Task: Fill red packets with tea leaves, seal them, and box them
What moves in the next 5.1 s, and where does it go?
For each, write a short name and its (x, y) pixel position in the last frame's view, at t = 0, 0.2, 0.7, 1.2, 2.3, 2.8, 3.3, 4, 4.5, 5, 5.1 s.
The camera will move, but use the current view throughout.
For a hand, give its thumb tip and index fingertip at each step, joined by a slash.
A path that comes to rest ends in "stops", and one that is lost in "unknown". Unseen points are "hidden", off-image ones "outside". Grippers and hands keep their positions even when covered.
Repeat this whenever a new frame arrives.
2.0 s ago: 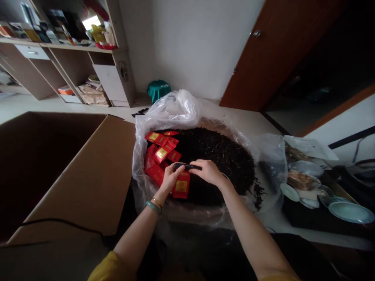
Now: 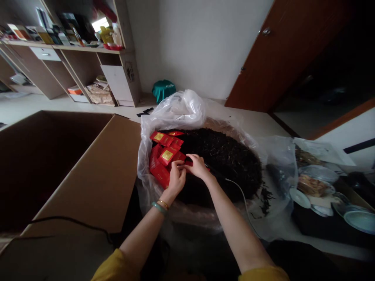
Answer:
red packet with gold label: (186, 164) (190, 168) (216, 155) (28, 165) hidden hidden hidden hidden hidden hidden hidden
right hand: (184, 165)/(187, 155) (189, 167)/(192, 157) (214, 158)/(217, 155) (170, 161)/(168, 150) (176, 185)/(175, 187) (166, 171)/(159, 167) (174, 168)/(171, 168) (194, 173)/(193, 160) (196, 173)/(201, 160) stops

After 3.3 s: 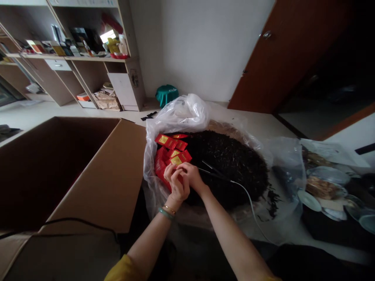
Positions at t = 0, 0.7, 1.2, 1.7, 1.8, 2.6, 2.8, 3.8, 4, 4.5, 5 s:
black handheld heat sealer with white cord: (216, 173) (216, 173) (216, 173) (216, 173) (216, 173) (216, 173) (216, 173) (216, 173) (216, 173) (218, 171) (218, 164)
red packet with gold label: hidden (192, 174) (195, 174) (196, 174) (196, 174) (203, 174) (201, 172) (199, 177) (199, 178) (194, 170) (192, 169)
left hand: (184, 176)/(181, 170) (190, 170)/(191, 166) (192, 171)/(193, 167) (192, 171)/(193, 167) (192, 171)/(193, 167) (195, 172)/(196, 168) (188, 165)/(190, 165) (198, 181)/(203, 168) (199, 182)/(202, 170) (196, 175)/(193, 165) (195, 173)/(191, 164)
right hand: (179, 169)/(176, 170) (199, 174)/(197, 162) (200, 174)/(205, 161) (202, 174)/(204, 162) (203, 174)/(203, 161) (210, 174)/(211, 178) (208, 178)/(205, 174) (202, 170)/(192, 176) (203, 169)/(191, 178) (211, 168)/(206, 176) (199, 194)/(192, 174)

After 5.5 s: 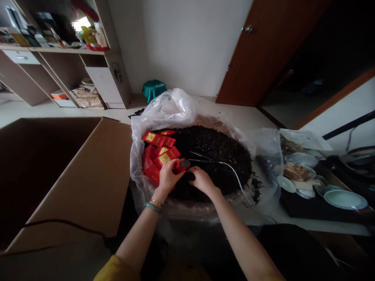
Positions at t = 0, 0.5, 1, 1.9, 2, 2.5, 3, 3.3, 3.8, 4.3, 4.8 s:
right hand: (191, 182)/(186, 174) (193, 164)/(187, 159) (187, 165)/(182, 162) (183, 168)/(179, 166) (183, 168)/(179, 168) (186, 164)/(181, 157) (190, 163)/(187, 158) (181, 199)/(173, 183) (191, 171)/(189, 169) (182, 165)/(179, 161) (185, 163)/(181, 161)

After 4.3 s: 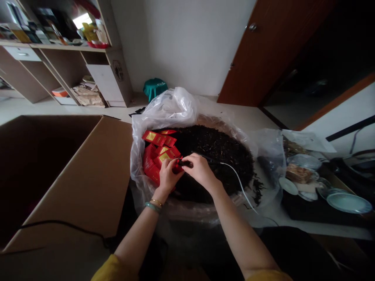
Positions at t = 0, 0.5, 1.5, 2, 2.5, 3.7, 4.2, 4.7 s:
red packet with gold label: (178, 166) (180, 167) (179, 168) (181, 169) (182, 166) (183, 184) (185, 181) (185, 181)
left hand: (182, 169)/(178, 160) (183, 170)/(178, 158) (184, 171)/(176, 153) (186, 173)/(180, 157) (184, 169)/(180, 157) (186, 170)/(186, 169) (186, 171)/(185, 173) (185, 170)/(184, 172)
right hand: (183, 165)/(180, 161) (186, 163)/(182, 161) (183, 167)/(181, 166) (188, 159)/(187, 160) (190, 168)/(185, 165) (183, 180)/(183, 180) (188, 176)/(191, 179) (186, 174)/(189, 178)

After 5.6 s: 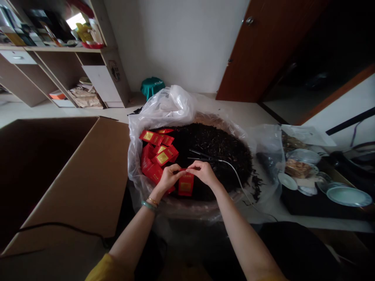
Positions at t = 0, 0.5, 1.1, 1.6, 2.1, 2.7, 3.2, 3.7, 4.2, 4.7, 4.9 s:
black handheld heat sealer with white cord: (204, 157) (203, 156) (192, 161) (186, 165) (190, 166) (189, 168) (190, 167) (207, 160) (210, 165) stops
red packet with gold label: (186, 183) (182, 178) (181, 178) (181, 180) (181, 181) (180, 183) (181, 183) (182, 180) (185, 178) (186, 168) (169, 153)
left hand: (186, 171)/(182, 174) (189, 174)/(186, 170) (188, 174)/(186, 171) (189, 176)/(187, 171) (189, 177)/(188, 173) (185, 168)/(184, 166) (188, 173)/(185, 161) (185, 166)/(185, 168) (183, 164)/(185, 169) (186, 169)/(184, 162) (173, 158)/(159, 147)
right hand: (185, 168)/(186, 170) (197, 160)/(196, 151) (195, 168)/(192, 157) (189, 169)/(186, 164) (194, 170)/(190, 164) (190, 172)/(187, 166) (190, 171)/(187, 166) (204, 162)/(205, 155) (190, 164)/(190, 166) (199, 158)/(195, 160) (202, 156)/(195, 158)

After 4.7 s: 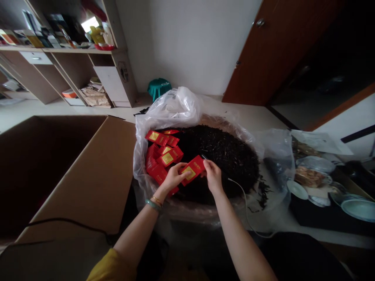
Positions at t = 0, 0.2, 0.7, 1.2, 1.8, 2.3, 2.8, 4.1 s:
red packet with gold label: (191, 170) (174, 154) hidden hidden hidden hidden hidden hidden
red packet with gold label: (169, 158) (169, 158) (169, 158) (178, 159) (189, 175) (189, 175) (188, 172) (189, 175)
left hand: (191, 171)/(188, 164) (179, 159)/(164, 148) (169, 159)/(153, 148) (181, 164)/(181, 161) (191, 172)/(193, 170) (191, 172)/(193, 171) (190, 172)/(191, 172) (180, 161)/(180, 154)
right hand: (204, 160)/(200, 162) (207, 159)/(200, 160) (173, 183)/(173, 183) (183, 175)/(182, 178) (196, 168)/(195, 159) (197, 167)/(195, 162) (196, 168)/(199, 176) (196, 174)/(188, 173)

